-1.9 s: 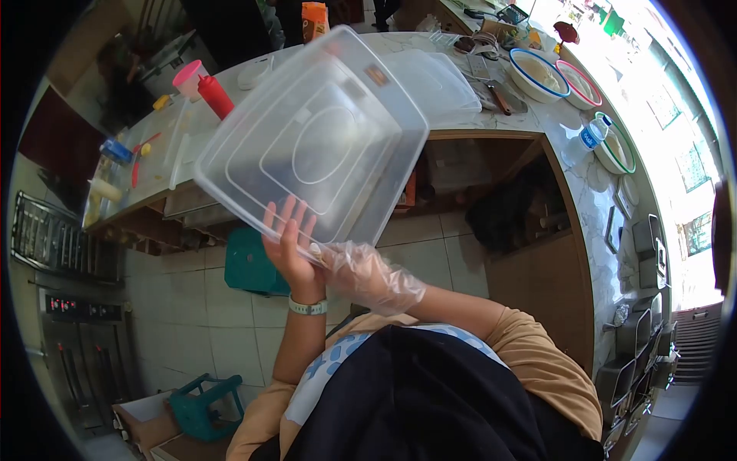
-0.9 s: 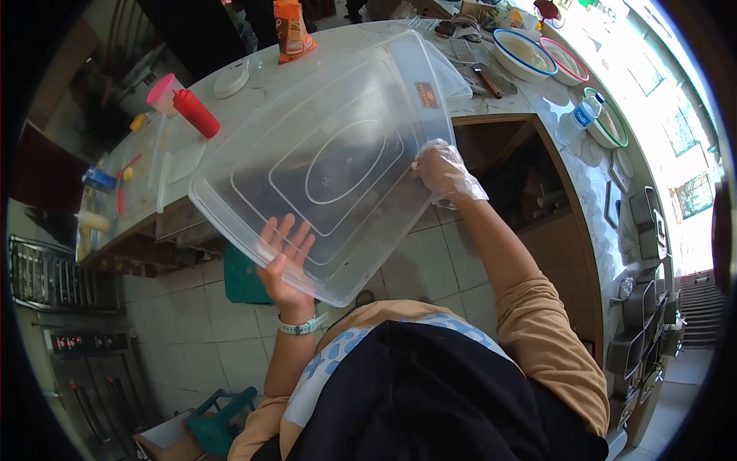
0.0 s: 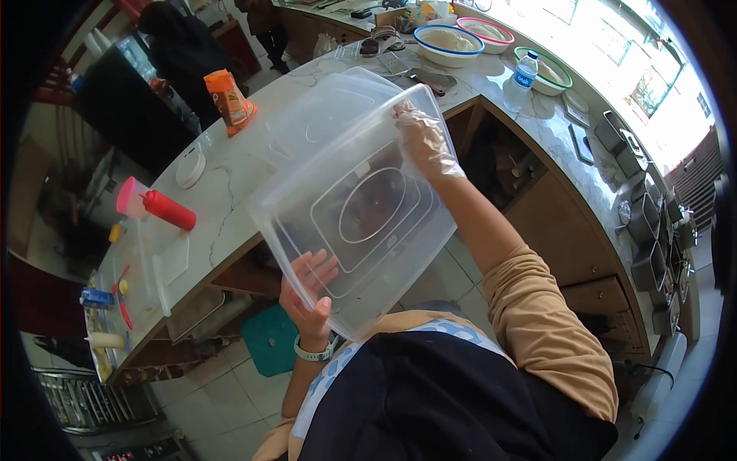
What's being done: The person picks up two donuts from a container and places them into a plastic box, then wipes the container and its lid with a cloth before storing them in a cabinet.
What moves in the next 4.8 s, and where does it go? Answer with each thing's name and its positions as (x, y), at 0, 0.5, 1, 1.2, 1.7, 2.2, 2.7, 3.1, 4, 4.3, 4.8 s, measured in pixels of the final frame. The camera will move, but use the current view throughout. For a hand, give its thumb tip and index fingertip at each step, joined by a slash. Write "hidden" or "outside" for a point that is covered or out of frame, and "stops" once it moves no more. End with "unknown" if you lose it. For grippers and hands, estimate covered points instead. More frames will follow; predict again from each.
clear plastic container: (357, 210) (353, 205) (345, 154) (341, 146) (371, 110) (286, 41) (324, 68) (330, 85) (270, 107) (299, 94) (323, 96)
stained crumpled tissue: (402, 113) (383, 132) (426, 144) (481, 117) (458, 85) (441, 64) outside outside (365, 121) (352, 162) (385, 157)
left hand: (325, 294)/(305, 249) (309, 278)/(303, 240) (289, 196)/(295, 189) (275, 170)/(287, 176) (409, 140)/(394, 123) (323, 85)/(280, 81) (316, 137)/(273, 132) (343, 165)/(293, 156) (229, 186)/(243, 200) (250, 154)/(274, 169) (268, 137)/(280, 120)
right hand: (397, 124)/(392, 108) (393, 136)/(384, 129) (436, 151)/(427, 141) (488, 111)/(480, 108) (465, 81)/(457, 81) (446, 61)/(440, 53) outside (394, 5)/outside (381, 140)/(374, 128) (381, 187)/(365, 167) (415, 179)/(392, 159)

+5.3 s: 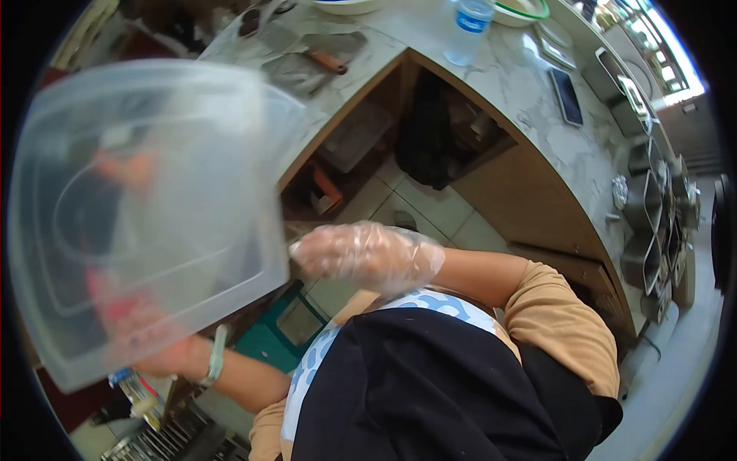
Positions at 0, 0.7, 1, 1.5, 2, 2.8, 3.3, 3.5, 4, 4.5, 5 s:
clear plastic container: (150, 213) (219, 127) (242, 128) (247, 118) (220, 149) (219, 153) (208, 174) (208, 174) (208, 174) (212, 171) (191, 201)
white tissue: hidden hidden hidden hidden hidden outside (135, 2) (141, 137) (159, 239) (220, 203) (205, 57)
left hand: (118, 339)/(117, 321) (248, 185)/(222, 195) (278, 188)/(258, 184) (297, 170)/(268, 165) (220, 224)/(225, 231) (198, 224)/(184, 237) (160, 125)/(109, 165) (169, 169)/(151, 160) (190, 250)/(200, 242) (167, 231)/(166, 234) (180, 292)/(139, 279)
right hand: (343, 267)/(315, 260) (440, 104)/(444, 100) (416, 127)/(422, 121) (440, 137)/(438, 138) (434, 38)/(389, 60) outside outside (126, 117)/(111, 130) (202, 260)/(167, 273) (225, 194)/(220, 176) (233, 51)/(200, 47)

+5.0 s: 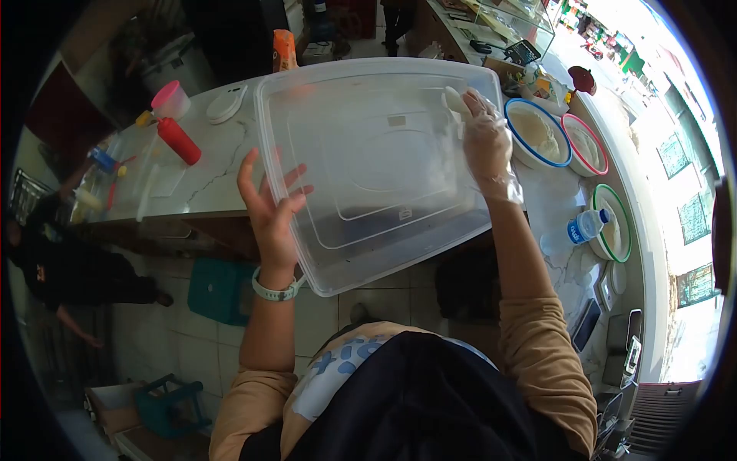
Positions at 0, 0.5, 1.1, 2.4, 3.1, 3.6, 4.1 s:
clear plastic container: (382, 171) (447, 295) (457, 328) (352, 340) (345, 359) (348, 360) (384, 366)
white tissue: (457, 106) (479, 174) (415, 241) (323, 249) (342, 254) (410, 247) (422, 257)
left hand: (294, 198)/(275, 152) (386, 359)/(350, 297) (392, 374)/(367, 323) (304, 387)/(264, 339) (310, 408)/(273, 368) (308, 400)/(281, 366) (324, 405)/(311, 371)
right hand: (472, 124)/(462, 98) (469, 176)/(469, 172) (422, 246)/(422, 236) (340, 265)/(323, 231) (349, 272)/(348, 240) (410, 251)/(411, 245) (423, 263)/(422, 262)

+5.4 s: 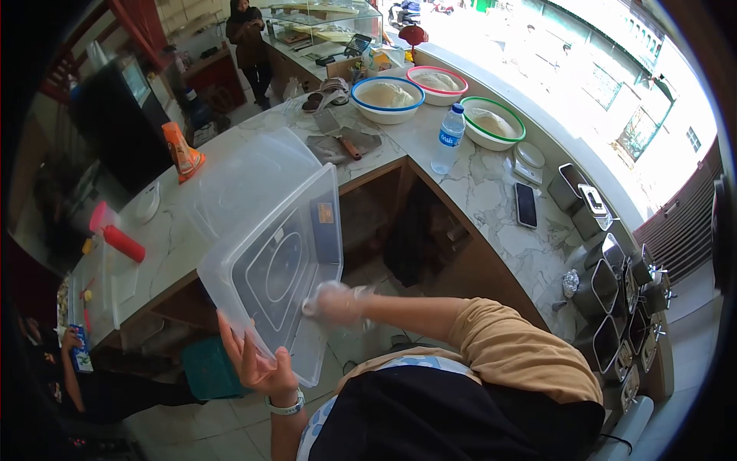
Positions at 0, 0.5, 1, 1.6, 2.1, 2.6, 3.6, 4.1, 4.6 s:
clear plastic container: (276, 267) (277, 247) (310, 260) (384, 229) (401, 215) (354, 232) (385, 238) (386, 245) (388, 244)
white tissue: (311, 307) (323, 272) (369, 224) (382, 245) (379, 231) (376, 286) (393, 245) (396, 254) (398, 252)
left hand: (277, 351)/(241, 323) (255, 329)/(211, 293) (286, 305)/(231, 269) (370, 254)/(332, 215) (381, 238)/(339, 198) (318, 269)/(274, 261) (398, 443)/(401, 443) (395, 437)/(397, 437) (402, 452)/(403, 451)
right hand: (321, 314)/(319, 313) (332, 286)/(333, 284) (371, 231)/(366, 228) (396, 248)/(389, 247) (398, 242)/(386, 235) (394, 291)/(382, 285) (397, 252)/(400, 247) (401, 259)/(404, 255) (401, 257)/(402, 253)

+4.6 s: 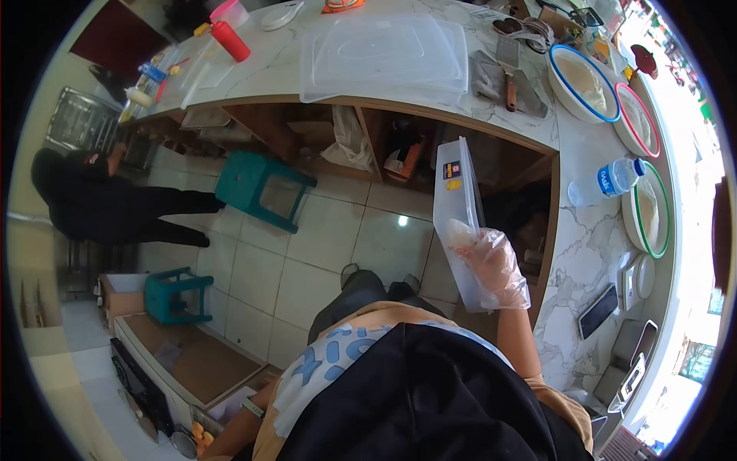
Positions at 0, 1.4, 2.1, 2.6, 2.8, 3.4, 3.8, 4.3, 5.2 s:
clear plastic container: (461, 219) (356, 162) (359, 161) (398, 164) (413, 167) (409, 166) (392, 165) (415, 171) (544, 125)
white tissue: (461, 235) (361, 185) (362, 191) (400, 194) (409, 196) (408, 198) (366, 199) (353, 221) (450, 225)
left hand: (303, 375)/(306, 375) (285, 326)/(285, 326) (251, 237)/(258, 243) (373, 253)/(379, 252) (387, 261)/(394, 258) (405, 268)/(414, 268) (344, 151)/(359, 155) (354, 175)/(353, 149) (372, 111)/(373, 94)
right hand: (458, 244)/(465, 239) (362, 187)/(372, 185) (364, 196)/(373, 195) (408, 197)/(416, 196) (420, 200)/(429, 198) (415, 205)/(426, 199) (390, 201)/(393, 188) (360, 231)/(365, 232) (433, 213)/(437, 200)

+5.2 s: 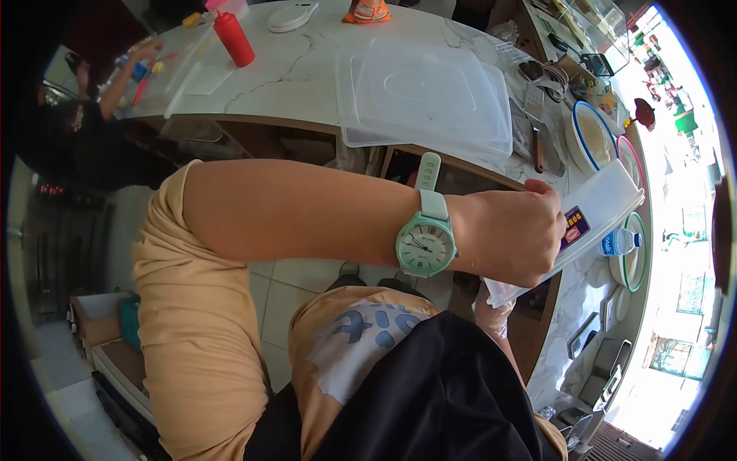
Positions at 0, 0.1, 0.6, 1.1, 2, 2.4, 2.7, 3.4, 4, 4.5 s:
clear plastic container: (587, 219) (584, 218) (553, 171) (478, 117) (449, 85) (479, 83) (451, 119) (477, 180) (473, 186) (446, 124)
white tissue: (497, 293) (502, 290) (487, 193) (461, 219) (498, 168) (410, 177) (406, 222) (545, 133) (528, 123) (408, 200)
left hand: (515, 240)/(517, 220) (506, 235)/(506, 222) (501, 184)/(476, 126) (353, 82)/(355, 68) (389, 72)/(385, 60) (423, 142)/(407, 97) (354, 155)/(373, 136) (397, 235)/(402, 187) (404, 233)/(404, 174) (367, 175)/(369, 133)
right hand: (482, 280)/(487, 270) (485, 277)/(487, 270) (482, 224)/(480, 194) (467, 235)/(459, 216) (491, 188)/(488, 168) (394, 218)/(397, 195) (410, 257)/(407, 227) (537, 129)/(534, 131) (525, 120)/(519, 113) (413, 230)/(405, 218)

